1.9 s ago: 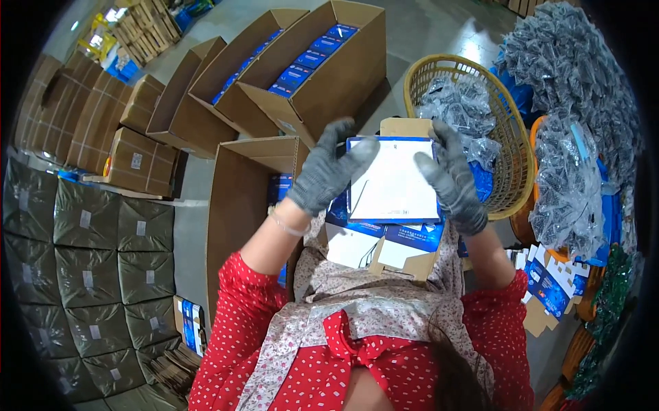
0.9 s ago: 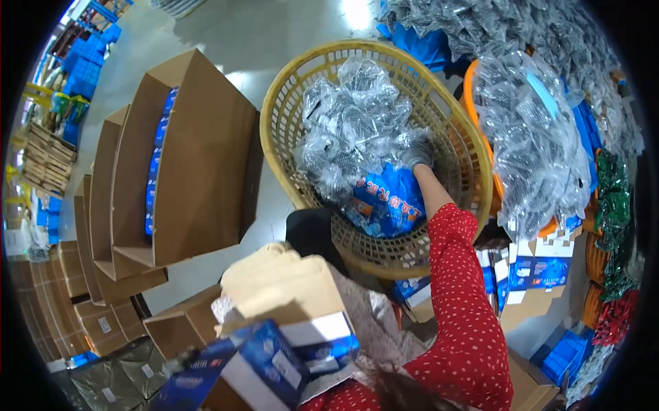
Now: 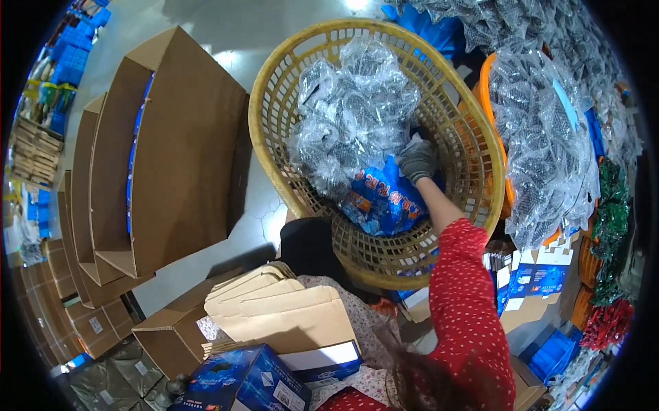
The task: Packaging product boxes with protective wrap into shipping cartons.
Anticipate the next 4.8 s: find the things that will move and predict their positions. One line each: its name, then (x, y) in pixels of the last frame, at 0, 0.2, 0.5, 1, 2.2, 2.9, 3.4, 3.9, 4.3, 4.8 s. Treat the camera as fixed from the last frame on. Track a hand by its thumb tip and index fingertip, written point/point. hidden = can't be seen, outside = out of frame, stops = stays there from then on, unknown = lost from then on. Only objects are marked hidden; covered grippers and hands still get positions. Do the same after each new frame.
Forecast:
blue product box: (245, 382) (242, 393) (242, 394) (246, 400) (234, 400) (253, 410) (263, 407) (282, 397) (284, 408) outside
bubble-wrapped product: (414, 147) (413, 178) (402, 188) (398, 203) (422, 374) (261, 395) (276, 403) hidden hidden hidden
left hand: (158, 389)/(166, 353) (153, 405)/(167, 377) outside/(168, 392) (150, 405)/(171, 388) (241, 410)/(170, 388) (261, 405)/(189, 399) outside/(187, 378) (295, 397)/(226, 368) (294, 398)/(235, 379) outside/(165, 399)
right hand: (395, 155)/(409, 140) (400, 178)/(402, 175) (398, 197)/(405, 178) (383, 206)/(408, 176) (462, 334)/(390, 384) (267, 398)/(229, 378) (296, 389)/(245, 362) unknown

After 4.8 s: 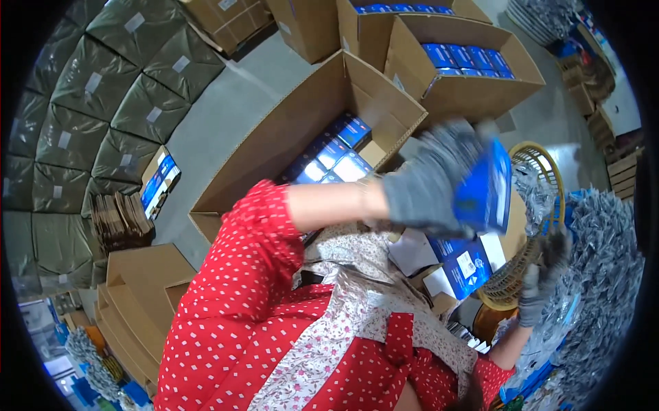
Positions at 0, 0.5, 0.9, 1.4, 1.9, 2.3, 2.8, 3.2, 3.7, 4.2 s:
blue product box: (479, 187) (363, 136) (372, 156) (368, 156) (384, 140) stops
blue product box: (458, 265) (458, 265) (458, 265) (458, 265) (470, 244) (533, 278) (546, 256) (548, 268) (526, 251) (507, 259)
left hand: (468, 225)/(485, 131) (366, 155)/(384, 133) (371, 169)/(393, 151) (362, 171)/(366, 163) (418, 269)/(454, 200) (475, 283)/(502, 182) (505, 220)/(490, 139) (532, 238)/(549, 182) (502, 180)/(507, 169) (472, 234)/(499, 195)
right hand: (532, 261)/(565, 230) (529, 279)/(539, 268) (522, 293)/(527, 285) (520, 270)/(531, 262) (473, 247)/(502, 237) (530, 210)/(543, 197) (472, 265)/(501, 242) (479, 286)/(531, 247) (491, 249)/(528, 227) (481, 251)/(506, 216)

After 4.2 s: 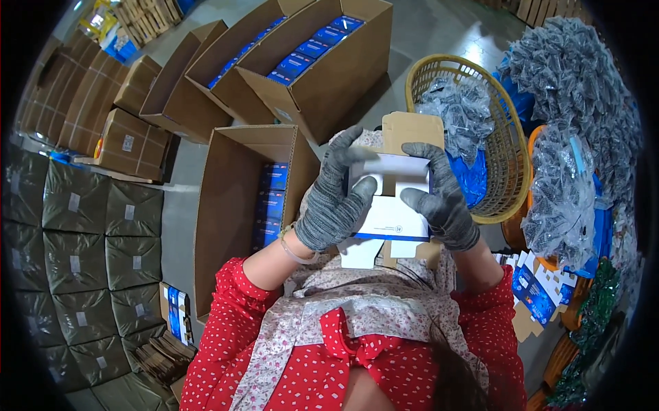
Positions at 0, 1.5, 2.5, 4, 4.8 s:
blue product box: (389, 197) (345, 185) (349, 175) (382, 163) (374, 172)
bubble-wrapped product: hidden (442, 127) (483, 138) (387, 168) hidden
left hand: (377, 193)/(369, 145) (319, 200)/(297, 136) (325, 190)/(282, 140) (376, 170)/(328, 112) (380, 211)/(365, 136)
right hand: (404, 198)/(406, 151) (441, 123)/(441, 119) (499, 146)/(484, 127) (424, 155)/(416, 123) (398, 215)/(381, 146)

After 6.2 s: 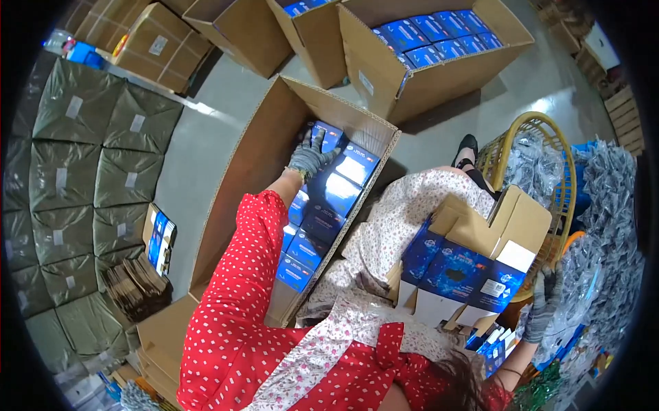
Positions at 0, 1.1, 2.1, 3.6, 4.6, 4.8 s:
blue product box: (463, 269) (482, 296) (480, 263) (489, 251) (442, 252) (453, 256)
bubble-wrapped product: hidden hidden hidden hidden (543, 195) (502, 173)
left hand: (334, 159)/(331, 134) (479, 334)/(509, 241) (458, 300)/(461, 243) (487, 265)/(527, 215) (431, 296)/(440, 204) (465, 270)/(463, 194)
right hand: (539, 281)/(556, 264) (559, 257)/(569, 233) (453, 328)/(501, 314) (500, 273)/(527, 225) (524, 225)/(529, 204) (503, 179)/(508, 174)

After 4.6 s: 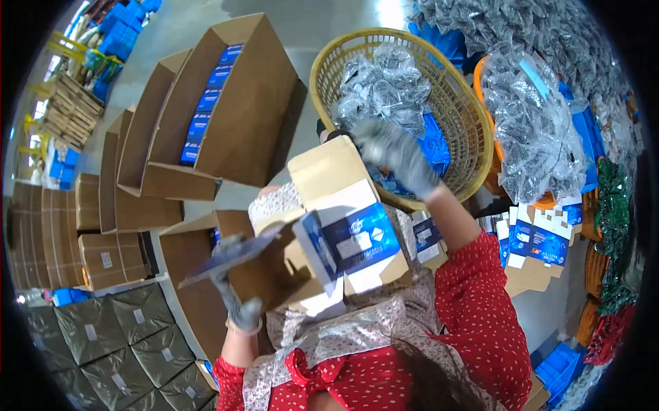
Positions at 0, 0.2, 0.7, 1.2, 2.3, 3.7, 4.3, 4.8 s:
blue product box: (276, 262) (283, 254) (272, 264) (274, 249) (274, 247) (296, 235) (288, 243) (294, 233)
bubble-wrapped product: (355, 113) (372, 115) (387, 112) (391, 116) (275, 247) (301, 238) (275, 257) (283, 236)
left hand: (262, 303)/(221, 247) (257, 272)/(236, 224) (250, 234)/(232, 203) (257, 277)/(231, 235) (281, 277)/(234, 210) (292, 240)/(244, 203) (280, 262)/(234, 234) (282, 252)/(235, 217)
right hand: (364, 155)/(358, 132) (376, 119)/(378, 109) (381, 122)/(378, 115) (453, 118)/(409, 90) (318, 251)/(294, 247) (292, 232)/(287, 181) (291, 228)/(262, 202) (291, 246)/(273, 222)

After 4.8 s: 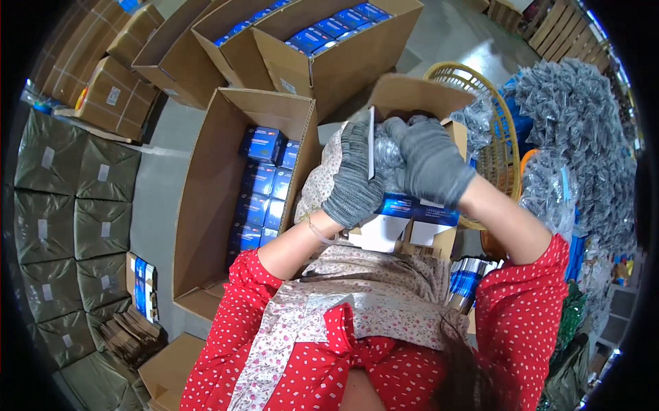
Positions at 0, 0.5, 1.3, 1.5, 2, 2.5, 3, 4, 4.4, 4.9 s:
blue product box: (407, 154) (402, 152) (402, 168) (402, 167) (401, 178) (259, 113) (294, 161) hidden hidden hidden
blue product box: (407, 218) (407, 218) (407, 218) (407, 218) (407, 218) (407, 218) (407, 218) (401, 194) (398, 192) (393, 121)
left hand: (374, 167)/(366, 109) (371, 158)/(353, 107) (387, 200)/(391, 121) (379, 198)/(385, 123) (398, 193)/(409, 132) (274, 134)/(235, 94) (296, 172)/(306, 151) (352, 142)/(343, 122) (391, 235)/(393, 158) (425, 179)/(418, 99)
right hand: (396, 164)/(392, 136) (473, 144)/(472, 110) (400, 201)/(407, 129) (400, 200)/(407, 132) (393, 210)/(404, 133) (518, 160)/(522, 144) (504, 184)/(507, 173) (417, 206)/(445, 163) (428, 174)/(449, 170) (461, 79)/(440, 80)

